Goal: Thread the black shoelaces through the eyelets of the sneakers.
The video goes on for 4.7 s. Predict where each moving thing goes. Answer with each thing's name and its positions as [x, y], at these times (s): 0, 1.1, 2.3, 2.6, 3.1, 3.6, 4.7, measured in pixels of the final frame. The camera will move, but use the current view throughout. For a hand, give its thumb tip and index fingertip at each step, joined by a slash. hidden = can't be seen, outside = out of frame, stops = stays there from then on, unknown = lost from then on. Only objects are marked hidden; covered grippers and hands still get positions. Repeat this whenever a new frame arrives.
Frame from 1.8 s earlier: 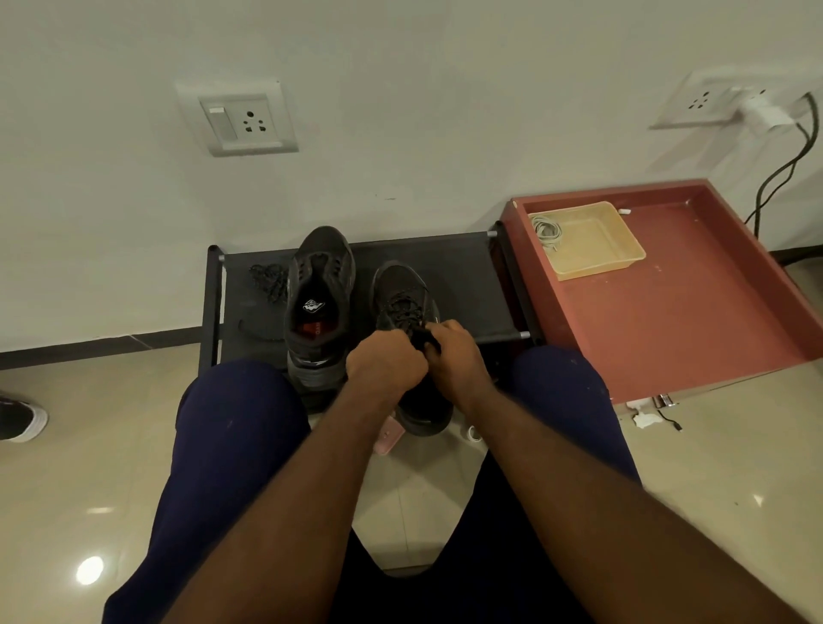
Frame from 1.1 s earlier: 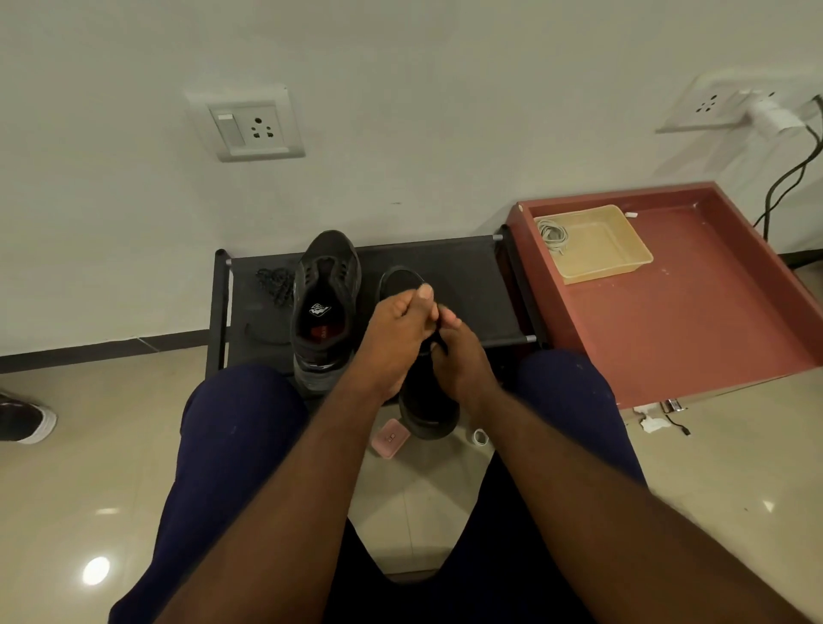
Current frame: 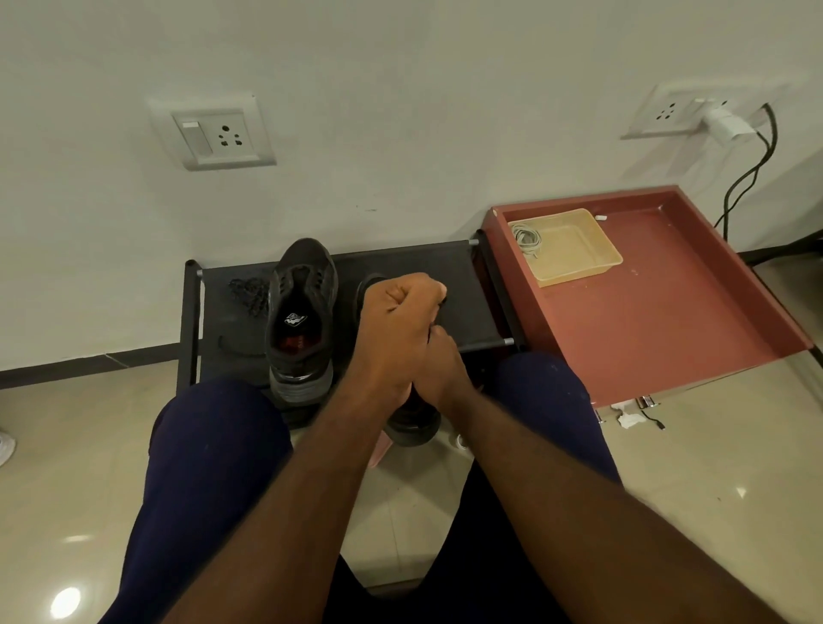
black sneaker: [399, 360] [401, 343] [411, 350] [411, 350] [406, 343] [403, 344] [394, 358]
black shoelace: [435, 304] [393, 300] [445, 319] [465, 304] [434, 329] [435, 315] [384, 338]
left hand: [442, 289]/[427, 323] [367, 275]/[374, 309] [434, 311]/[425, 332] [446, 304]/[452, 291] [389, 342]/[378, 327] [386, 323]/[386, 326] [369, 357]/[377, 353]
right hand: [407, 347]/[401, 345] [417, 322]/[412, 326] [461, 311]/[455, 302] [488, 302]/[475, 300] [511, 279]/[523, 258] [436, 316]/[432, 304] [389, 344]/[387, 352]

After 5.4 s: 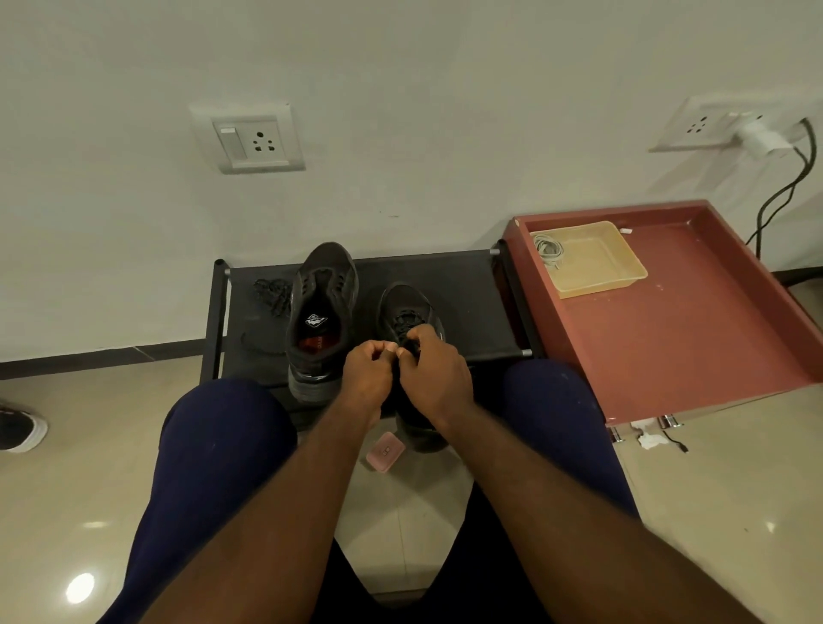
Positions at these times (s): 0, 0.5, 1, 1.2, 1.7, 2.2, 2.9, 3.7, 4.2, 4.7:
black shoelace: [404, 337] [406, 340] [403, 342] [398, 344] [390, 340] [375, 333] [393, 334] [386, 335] [373, 350] [375, 333]
left hand: [390, 348]/[399, 350] [397, 346]/[403, 350] [396, 348]/[404, 351] [384, 345]/[393, 346] [374, 334]/[381, 336] [346, 324]/[360, 325] [386, 340]/[388, 337] [365, 354]/[363, 350] [347, 371]/[353, 379] [354, 323]/[370, 325]
right hand: [402, 346]/[406, 337] [411, 353]/[410, 358] [421, 355]/[413, 362] [420, 354]/[411, 358] [397, 357]/[410, 369] [392, 353]/[398, 360] [404, 343]/[402, 354] [401, 343]/[401, 356] [397, 340]/[411, 340] [403, 336]/[404, 340]

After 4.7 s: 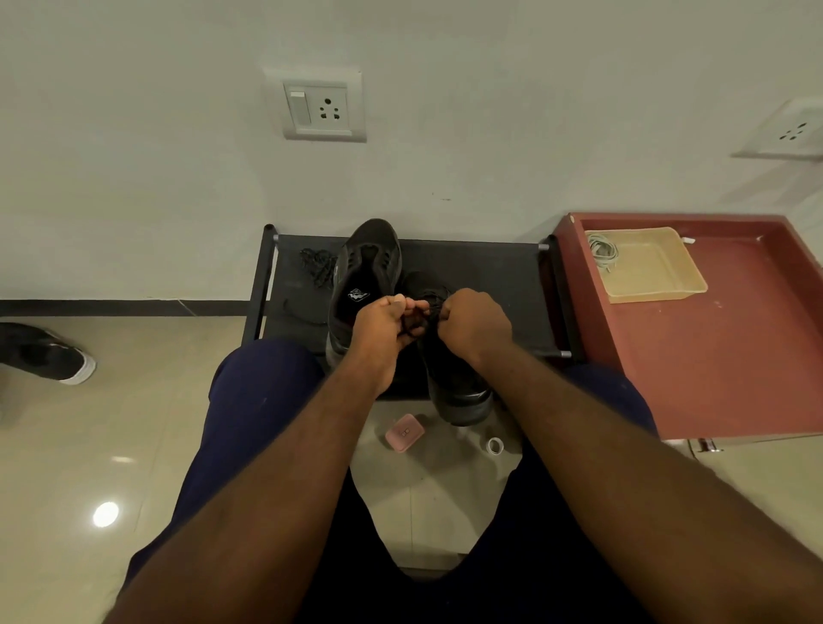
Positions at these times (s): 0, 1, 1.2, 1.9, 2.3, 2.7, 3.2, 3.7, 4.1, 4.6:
black shoelace: [419, 315] [427, 313] [426, 314] [429, 312] [418, 311] [389, 308] [427, 310] [403, 306] [401, 305] [403, 299]
left hand: [400, 303]/[417, 306] [420, 321]/[414, 333] [422, 318]/[412, 333] [416, 306]/[427, 319] [397, 304]/[408, 311] [346, 287]/[347, 276] [412, 328]/[414, 333] [357, 286]/[354, 297] [375, 299]/[374, 298] [388, 280]/[405, 297]

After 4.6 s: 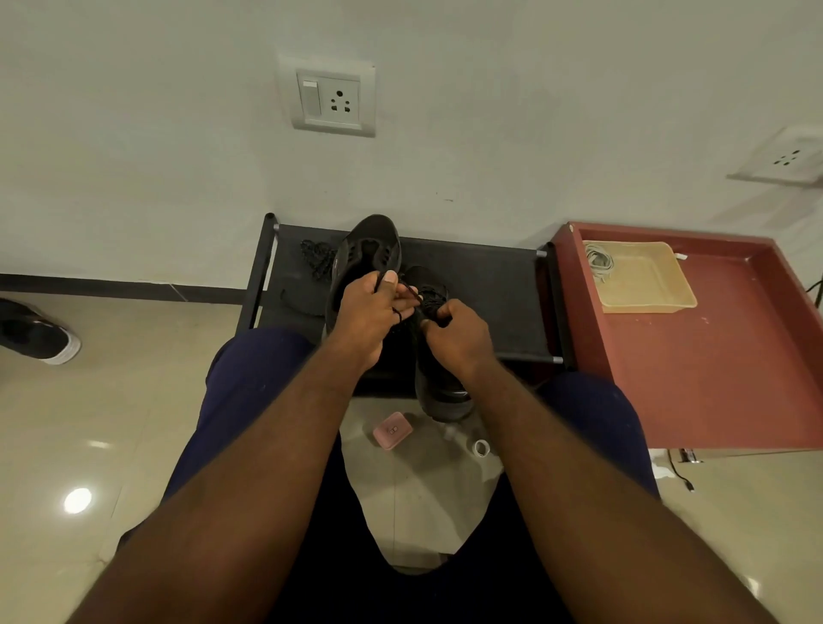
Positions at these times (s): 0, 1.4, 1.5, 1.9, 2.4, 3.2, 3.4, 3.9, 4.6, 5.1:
black shoelace: [403, 295] [408, 304] [409, 302] [419, 309] [447, 314] [435, 314] [450, 323] [432, 320] [445, 324] [447, 324]
left hand: [390, 275]/[406, 293] [380, 275]/[380, 280] [383, 280]/[376, 285] [393, 272]/[378, 276] [447, 306]/[456, 308] [424, 305]/[427, 314] [444, 323]/[450, 319] [429, 317]/[427, 325] [447, 334]/[442, 339] [441, 326]/[437, 331]
right hand: [426, 320]/[434, 320] [464, 347]/[472, 360] [465, 341]/[478, 359] [455, 319]/[451, 328] [456, 308]/[454, 298] [479, 316]/[468, 310] [463, 319]/[467, 312] [445, 334]/[447, 327] [459, 347]/[452, 339] [458, 345]/[450, 332]

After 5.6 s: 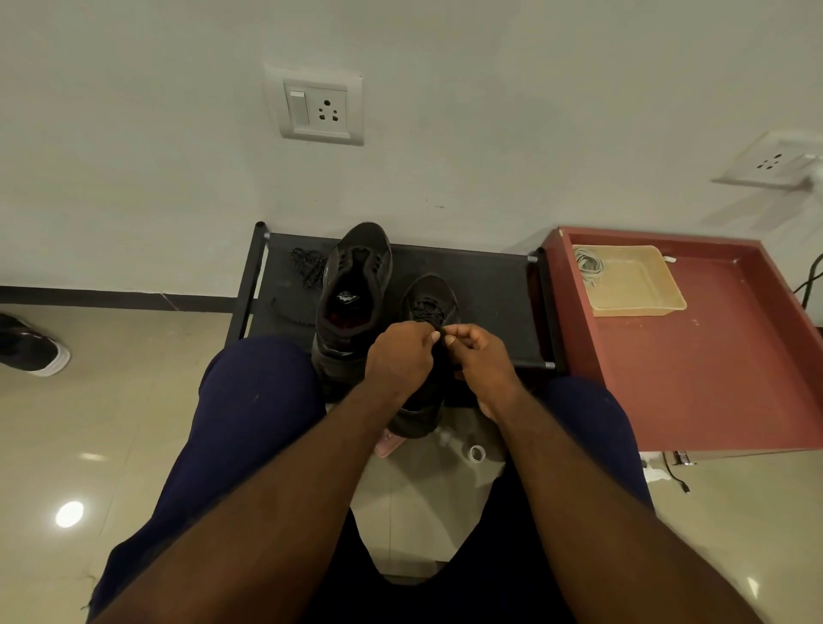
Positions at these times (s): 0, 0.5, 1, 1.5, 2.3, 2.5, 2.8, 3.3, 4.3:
black shoelace: [438, 328] [445, 323] [453, 339] [477, 305] [444, 314] [444, 314] [444, 319] [447, 309] [456, 319]
left hand: [433, 328]/[428, 342] [448, 336]/[432, 340] [447, 338]/[430, 330] [439, 334]/[413, 318] [425, 333]/[425, 349] [421, 339]/[421, 349] [415, 329]/[414, 338] [411, 303]/[411, 310] [421, 320]/[421, 328]
right hand: [449, 338]/[440, 331] [465, 329]/[458, 328] [470, 345]/[461, 350] [501, 288]/[499, 308] [442, 337]/[440, 357] [447, 338]/[439, 343] [439, 335]/[438, 345] [476, 313]/[469, 314] [467, 326]/[462, 326]

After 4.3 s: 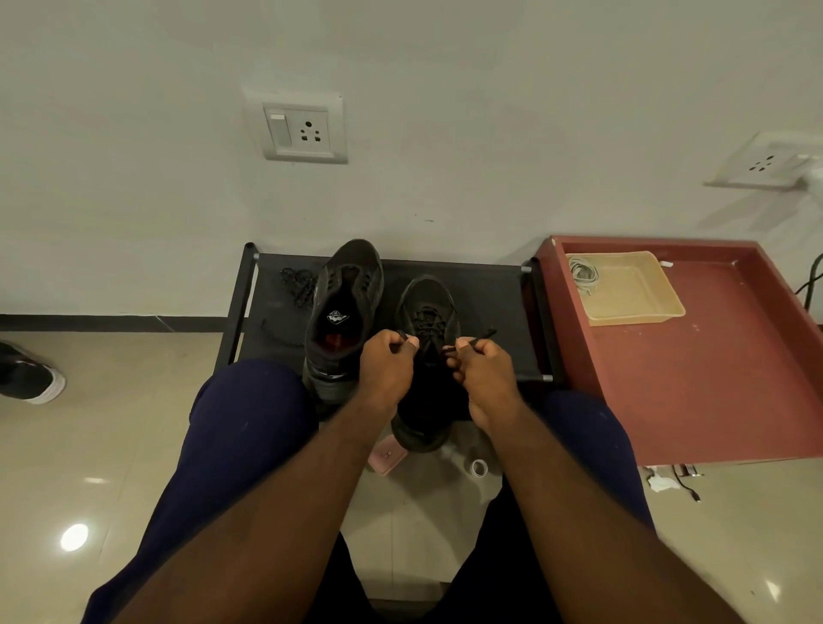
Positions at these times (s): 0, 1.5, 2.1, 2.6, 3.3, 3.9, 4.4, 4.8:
black shoelace: [447, 337] [449, 338] [449, 340] [450, 344] [457, 344] [430, 323] [441, 341] [428, 338]
left hand: [412, 339]/[412, 347] [408, 342]/[411, 349] [408, 342]/[411, 350] [413, 338]/[413, 345] [444, 348]/[434, 337] [444, 353]/[448, 343] [438, 350]/[435, 346] [423, 349]/[424, 346]
right hand: [460, 344]/[454, 344] [467, 347]/[466, 342] [459, 346]/[467, 344] [463, 349]/[469, 346] [470, 343]/[469, 346] [437, 322]/[433, 324] [448, 338]/[459, 338] [437, 341]/[433, 341]

